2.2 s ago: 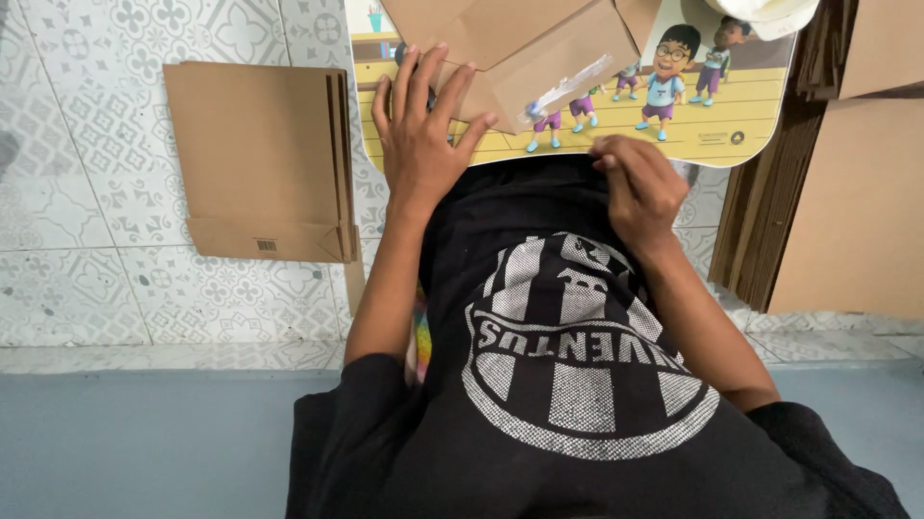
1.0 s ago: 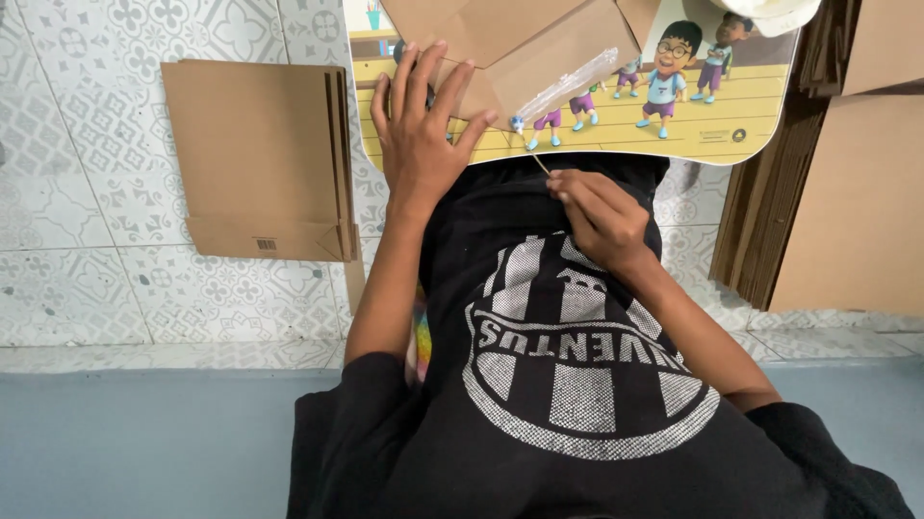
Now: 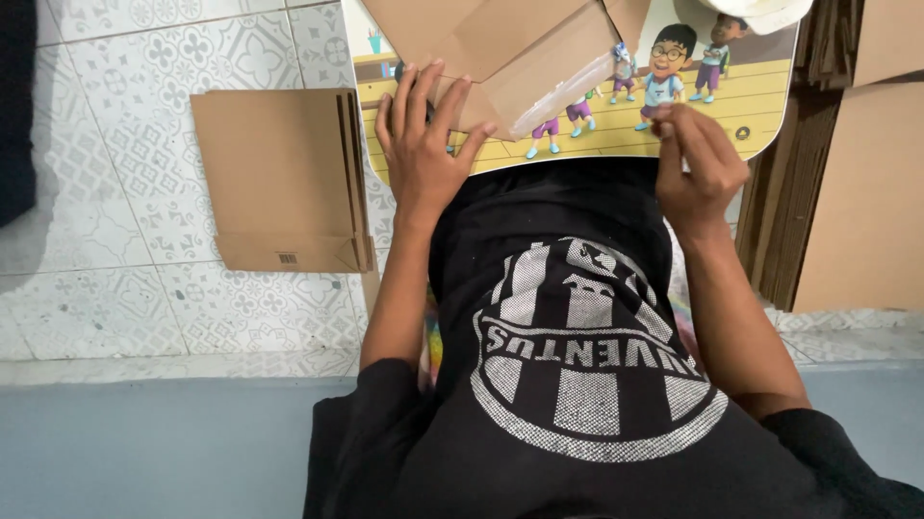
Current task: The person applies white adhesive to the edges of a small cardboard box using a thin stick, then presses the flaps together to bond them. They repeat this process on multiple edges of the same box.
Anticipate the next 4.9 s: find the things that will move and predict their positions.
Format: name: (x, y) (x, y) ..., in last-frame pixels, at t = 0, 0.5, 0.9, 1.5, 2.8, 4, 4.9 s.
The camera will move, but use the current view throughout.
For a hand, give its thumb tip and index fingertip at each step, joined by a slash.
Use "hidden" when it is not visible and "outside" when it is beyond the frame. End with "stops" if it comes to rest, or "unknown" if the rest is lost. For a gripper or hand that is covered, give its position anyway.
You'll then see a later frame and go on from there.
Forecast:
thin glue stick with blue tip: (647, 95) (660, 94) (658, 92) (628, 95) (546, 157) (778, 12) (642, 91)
left hand: (494, 124)/(466, 80) (495, 125)/(467, 81) (494, 124)/(466, 82) (486, 126)/(461, 83) (488, 125)/(460, 81) (433, 137)/(452, 83) (422, 127)/(447, 89)
right hand: (664, 124)/(658, 115) (671, 126)/(667, 116) (678, 122)/(673, 115) (642, 125)/(637, 117) (576, 175)/(574, 171) (832, 26)/(816, 23) (682, 97)/(671, 97)

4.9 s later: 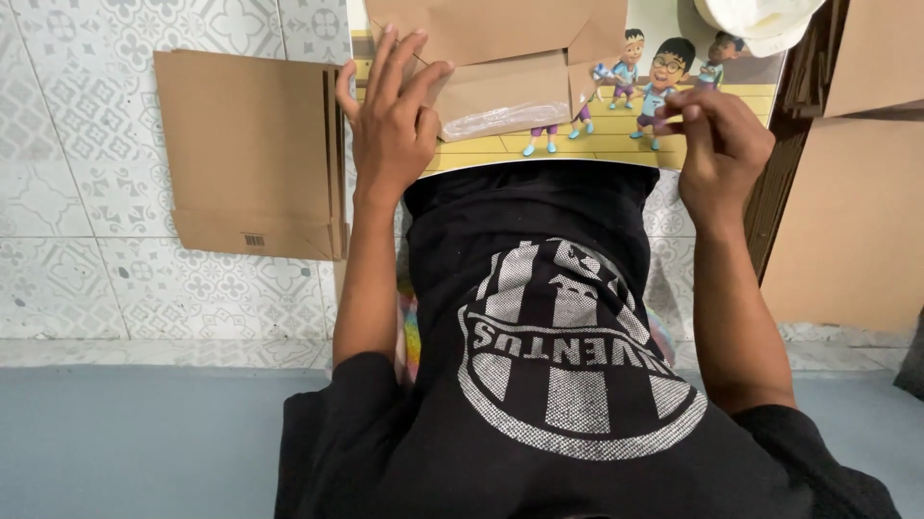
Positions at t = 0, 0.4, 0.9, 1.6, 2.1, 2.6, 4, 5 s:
thin glue stick with blue tip: (645, 94) (639, 97) (642, 87) (638, 102) (646, 99) (641, 99) (659, 69) (642, 91)
right hand: (683, 104)/(673, 103) (685, 111)/(672, 104) (688, 104)/(679, 98) (681, 119)/(671, 113) (680, 119)/(673, 116) (675, 121)/(665, 116) (704, 81)/(692, 82) (679, 109)/(667, 104)

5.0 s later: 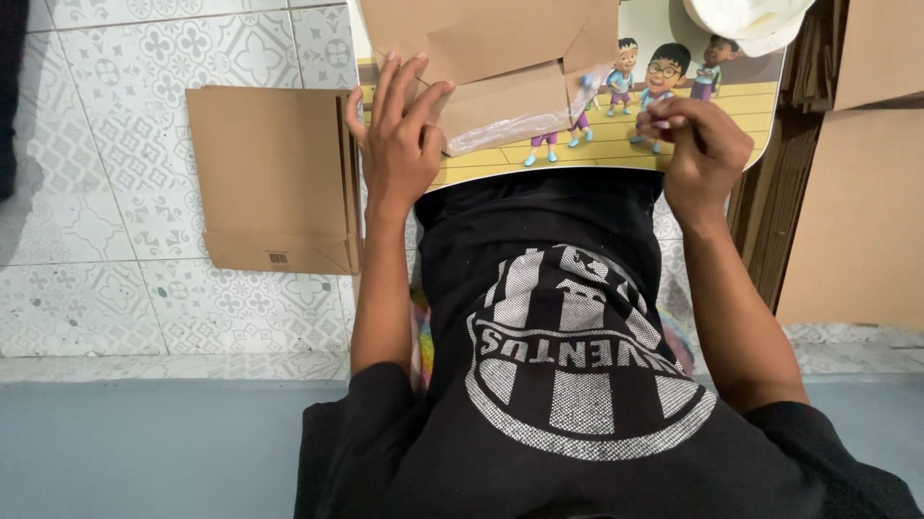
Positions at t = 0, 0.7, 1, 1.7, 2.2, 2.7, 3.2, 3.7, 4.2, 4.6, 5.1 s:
thin glue stick with blue tip: (635, 102) (651, 77) (630, 93) (657, 64) (648, 69) (612, 94) (616, 91) (615, 97) (605, 99) (621, 105) (777, 17)
right hand: (673, 118)/(660, 113) (700, 91)/(691, 87) (686, 92)/(673, 93) (719, 62)/(706, 64) (711, 63)/(697, 66) (665, 99)/(655, 102) (658, 94)/(647, 94) (651, 104)/(642, 104) (643, 105)/(631, 106) (654, 110)/(639, 114) (804, 36)/(796, 28)

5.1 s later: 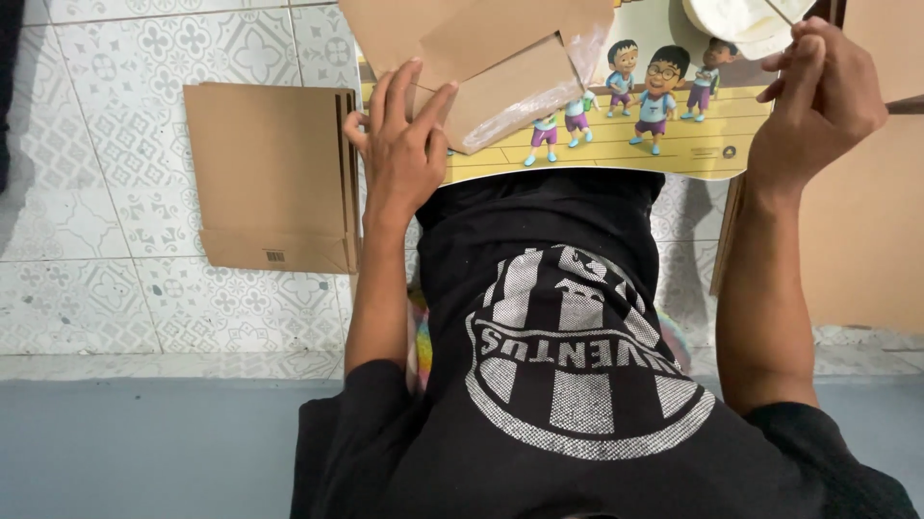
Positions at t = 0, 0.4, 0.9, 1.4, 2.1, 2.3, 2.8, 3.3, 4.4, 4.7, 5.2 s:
brown paper bag: (476, 50) (419, 46) (431, 57) (419, 81) (419, 93) (422, 91) (420, 90) (422, 85) stops
thin glue stick with blue tip: (780, 13) (811, 4) (826, 10) (587, 148) (571, 168) (576, 147) (560, 170) (588, 150) (571, 170) (604, 136) (598, 148)
left hand: (432, 127)/(452, 85) (471, 149)/(473, 102) (521, 147)/(510, 108) (505, 136)/(498, 106) stops
right hand: (806, 32)/(798, 24) (856, 25)/(822, 29) (895, 45)/(870, 30) (620, 167)/(617, 162) (602, 183)/(600, 184) (605, 164)/(602, 160) (578, 196)/(579, 191) (610, 165)/(609, 162) (608, 175)/(601, 178) (636, 153)/(631, 151) (632, 158)/(624, 158)

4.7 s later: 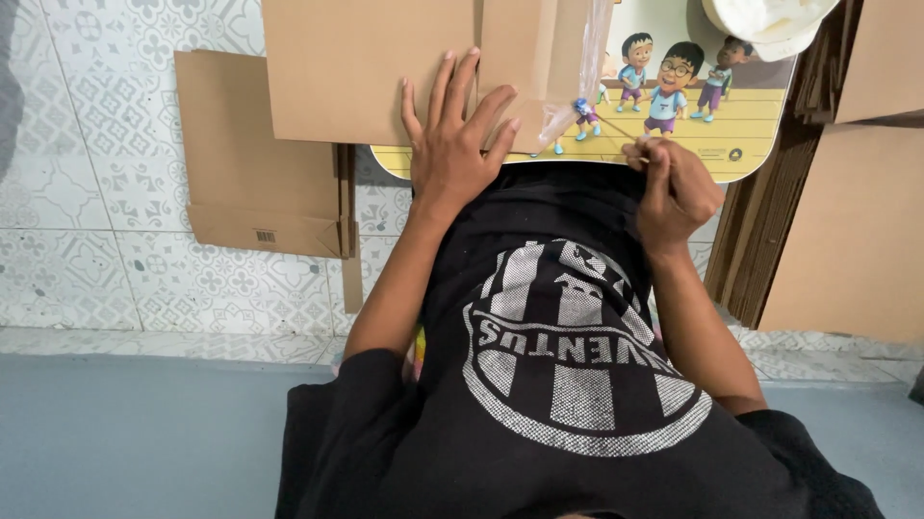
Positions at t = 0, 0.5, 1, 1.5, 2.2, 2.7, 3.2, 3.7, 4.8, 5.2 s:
brown paper bag: (433, 62) (435, 60) (432, 61) (432, 60) (435, 51) (516, 41) (533, 48) (530, 46) (533, 21) (535, 26)
thin glue stick with blue tip: (618, 128) (610, 140) (625, 92) (657, 89) (705, 83) (836, 8) (776, 24) stops
left hand: (514, 122)/(510, 93) (514, 124)/(511, 93) (514, 123)/(509, 94) (515, 123)/(510, 94) (506, 125)/(508, 96) (455, 78)/(484, 79) (447, 158)/(453, 72) (440, 148)/(450, 68) (451, 69)/(452, 37) (455, 71)/(457, 47)
right hand: (649, 147)/(644, 146) (645, 152)/(636, 152) (664, 100)/(654, 99) outside (740, 110)/(736, 102) (866, 24)/outside (686, 125)/(706, 72) (639, 119)/(605, 23) outside/(557, 23) outside/(611, 22)

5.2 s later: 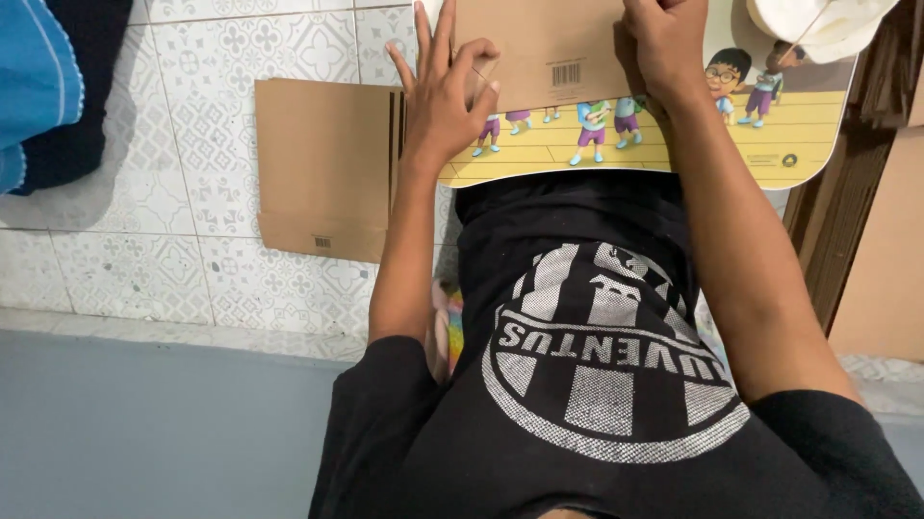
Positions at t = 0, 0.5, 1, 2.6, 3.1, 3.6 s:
left hand: (490, 85)/(492, 63) (641, 29)/(651, 27) (515, 17)/(522, 14) (490, 80)/(430, 37) (478, 77)/(426, 35) (480, 80)/(426, 38)

